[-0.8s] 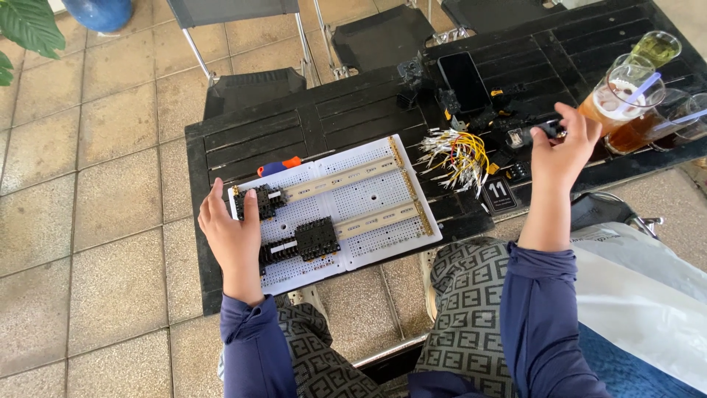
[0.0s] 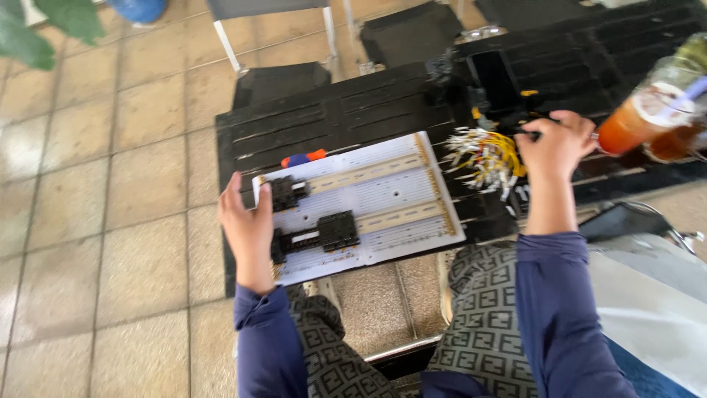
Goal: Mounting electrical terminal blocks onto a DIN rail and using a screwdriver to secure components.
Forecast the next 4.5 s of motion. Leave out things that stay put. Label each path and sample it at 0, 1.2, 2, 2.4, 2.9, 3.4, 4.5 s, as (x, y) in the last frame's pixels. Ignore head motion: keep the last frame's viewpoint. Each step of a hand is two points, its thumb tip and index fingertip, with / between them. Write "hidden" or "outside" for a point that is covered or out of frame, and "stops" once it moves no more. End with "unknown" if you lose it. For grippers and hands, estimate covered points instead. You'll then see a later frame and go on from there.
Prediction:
black terminal block: (535, 134) (349, 194) (308, 180) (314, 185) stops
left hand: (268, 189)/(239, 174) (355, 206)/(348, 197) (261, 190)/(239, 177) (272, 193)/(258, 186) (279, 190)/(259, 185) stops
right hand: (525, 136)/(528, 130) (366, 207)/(357, 175) (303, 192)/(307, 177) (319, 196)/(312, 178) (322, 191)/(323, 186) (495, 102)/(510, 86) (366, 164)/(367, 143)

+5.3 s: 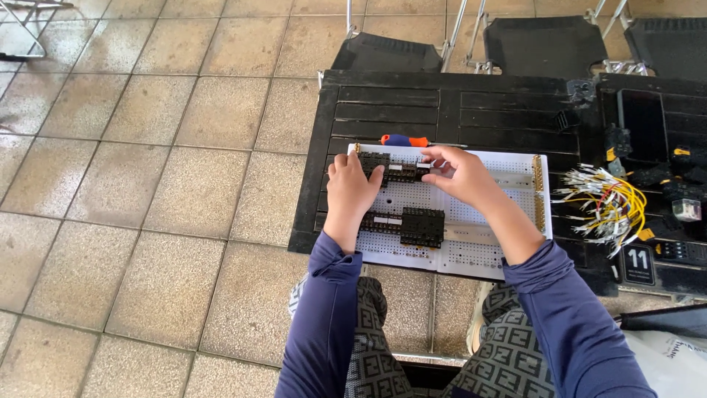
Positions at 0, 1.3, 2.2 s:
black terminal block with white label: (425, 169) (434, 156) (425, 171)
right hand: (421, 180)/(423, 153) (421, 159)/(434, 143) (423, 185)/(423, 164)

